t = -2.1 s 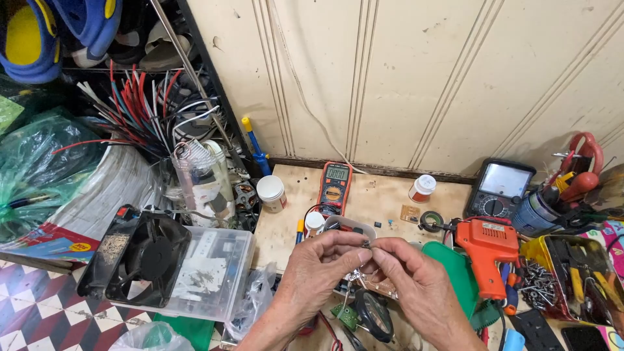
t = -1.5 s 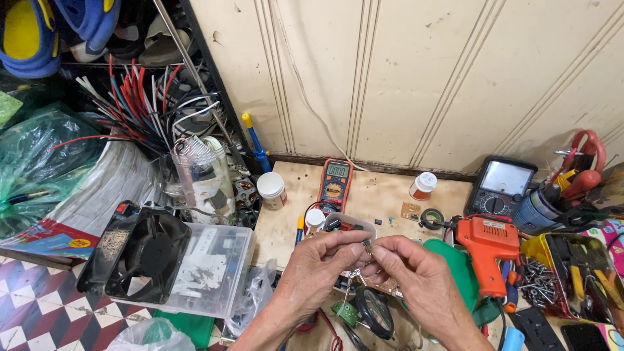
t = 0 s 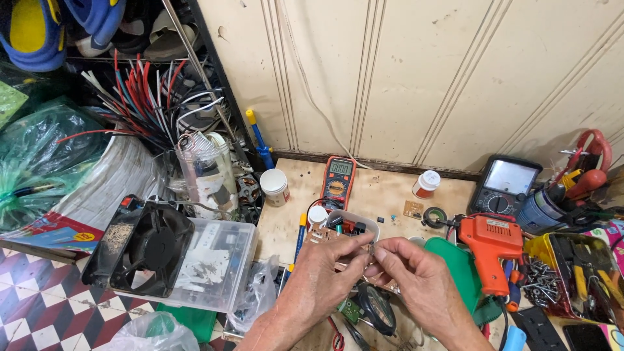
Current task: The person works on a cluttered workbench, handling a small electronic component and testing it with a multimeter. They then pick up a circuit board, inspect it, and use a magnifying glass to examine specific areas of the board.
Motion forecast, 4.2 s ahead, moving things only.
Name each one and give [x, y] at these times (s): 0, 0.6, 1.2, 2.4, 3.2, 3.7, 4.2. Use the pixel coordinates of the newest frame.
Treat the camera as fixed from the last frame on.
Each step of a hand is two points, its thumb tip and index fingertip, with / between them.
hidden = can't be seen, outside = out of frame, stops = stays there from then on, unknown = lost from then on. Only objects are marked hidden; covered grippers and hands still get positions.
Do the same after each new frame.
small black IC chip: [371, 250] [374, 245] [373, 250] hidden hidden [463, 310] [463, 310]
helping-hands stand with magnifying glass: [375, 309] [375, 309] [375, 309] [375, 309] [375, 309] [392, 303] [394, 301]
left hand: [362, 258]/[370, 239] [368, 258]/[374, 247] [367, 264]/[373, 253] outside outside/[360, 348] [349, 307]/[355, 297] [369, 319]/[370, 314]
right hand: [381, 255]/[368, 255] [384, 263]/[380, 250] [384, 266]/[379, 250] [527, 240]/[520, 230] [459, 294]/[462, 293] [400, 323]/[392, 328] [404, 317]/[397, 318]

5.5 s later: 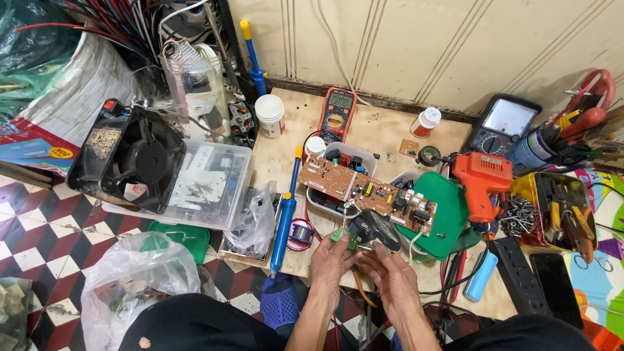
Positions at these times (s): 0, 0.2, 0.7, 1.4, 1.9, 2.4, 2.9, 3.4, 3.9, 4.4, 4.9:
small green circuit board: [342, 238] [342, 239] [343, 241] [345, 246] [343, 250] [340, 253] [331, 288] [398, 144] [376, 160] [382, 162] [364, 168]
left hand: [347, 238]/[347, 232] [345, 238]/[346, 232] [344, 237]/[344, 230] [344, 227]/[346, 226] [346, 249]/[342, 231] [344, 229]/[347, 231] [329, 217]/[328, 221] [380, 143]/[383, 134] [363, 162]/[365, 140] [368, 173]/[373, 139] [352, 165]/[359, 163]
right hand: [381, 250]/[372, 247] [376, 251]/[369, 248] [374, 249]/[368, 251] [373, 249]/[366, 252] [373, 249]/[366, 251] [349, 258]/[347, 254] [339, 290]/[338, 293] [412, 165]/[410, 142] [405, 175]/[395, 158] [407, 177]/[401, 161] [438, 169]/[426, 160]

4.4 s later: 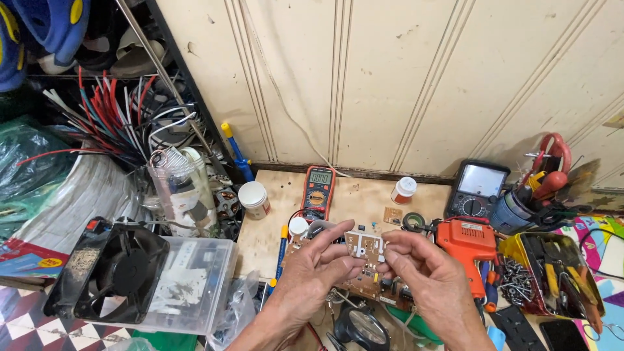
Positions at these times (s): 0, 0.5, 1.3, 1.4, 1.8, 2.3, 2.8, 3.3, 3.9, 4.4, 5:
small green circuit board: [365, 247] [347, 254] [353, 209] [349, 207] stops
small tan circuit board: [393, 215] [393, 215] [393, 215] [393, 215] [393, 215] [393, 215] [391, 208] [393, 221] [367, 277] [388, 275] [393, 275]
left hand: [350, 265]/[353, 225] [335, 254]/[343, 249] [344, 198]/[347, 196] [347, 195]/[349, 188] [368, 209]/[371, 204] [387, 221]/[387, 211] [389, 222]/[383, 204] [403, 233]/[390, 221] [373, 273]/[367, 240] [382, 269]/[380, 251] [386, 273]/[386, 254]
right hand: [392, 260]/[385, 241] [421, 251]/[410, 239] [522, 224]/[504, 213] [524, 225]/[508, 214] [557, 218]/[526, 225] [564, 240]/[557, 219] [526, 234]/[517, 218] [515, 226]/[494, 235] [527, 250]/[508, 261] [402, 285]/[397, 266] [405, 279]/[395, 266]

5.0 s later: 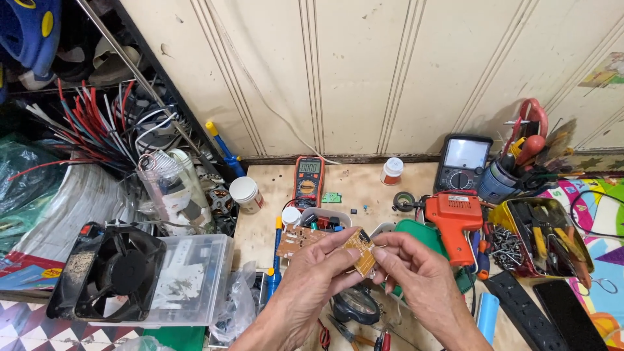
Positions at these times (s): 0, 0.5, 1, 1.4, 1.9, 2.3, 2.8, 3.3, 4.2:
small tan circuit board: [362, 253] [361, 258] [364, 261] [364, 261] [363, 262] [360, 255] [350, 204] [359, 201] [359, 201]
left hand: [353, 252]/[359, 234] [352, 250]/[356, 243] [350, 250]/[360, 250] [346, 252]/[356, 249] [346, 255]/[357, 251] [342, 247]/[351, 241] [343, 201]/[343, 199] [407, 217]/[409, 215] [423, 291]/[427, 283]
right hand: [380, 256]/[371, 245] [381, 260]/[376, 249] [384, 258]/[376, 247] [388, 252]/[375, 246] [387, 256]/[375, 248] [396, 252]/[383, 243] [470, 225]/[463, 216] [479, 228]/[472, 220] [563, 237]/[540, 239]

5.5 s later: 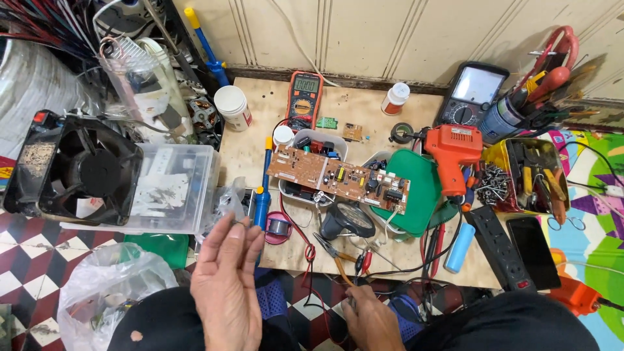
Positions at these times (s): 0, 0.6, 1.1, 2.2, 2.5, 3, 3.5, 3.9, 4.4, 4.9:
left hand: [235, 235]/[230, 217] [322, 289]/[323, 277] [366, 305]/[364, 295] [379, 332]/[373, 325] [381, 336]/[383, 326] [369, 345]/[374, 337] [352, 341]/[361, 333] [355, 336]/[360, 332] [373, 345]/[380, 339] [355, 342]/[361, 337]
right hand: [346, 305]/[350, 296] [359, 308]/[361, 313] [465, 283]/[462, 281] [422, 313]/[426, 308] outside outside [412, 344]/[410, 346] outside [409, 307]/[412, 315] [379, 281]/[373, 284]

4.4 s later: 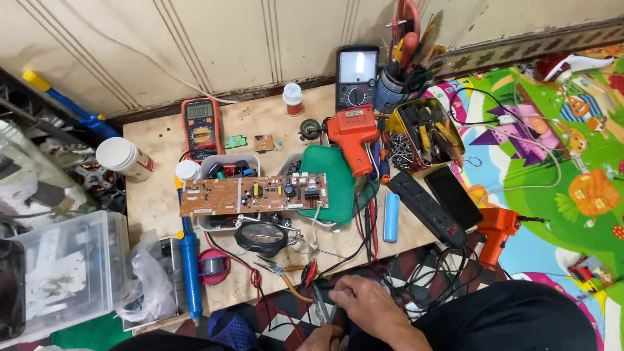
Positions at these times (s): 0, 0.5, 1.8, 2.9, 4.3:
red and black multimeter probes: [371, 224] [371, 224] [363, 248] [274, 136] [227, 179]
left hand: [335, 341]/[340, 333] [318, 348]/[322, 339] [319, 327]/[312, 312] [184, 158]/[197, 147] [175, 153]/[183, 145]
right hand: [335, 297]/[342, 303] [306, 284]/[303, 289] [359, 268]/[355, 271] [286, 153]/[280, 141] [244, 195]/[235, 194]

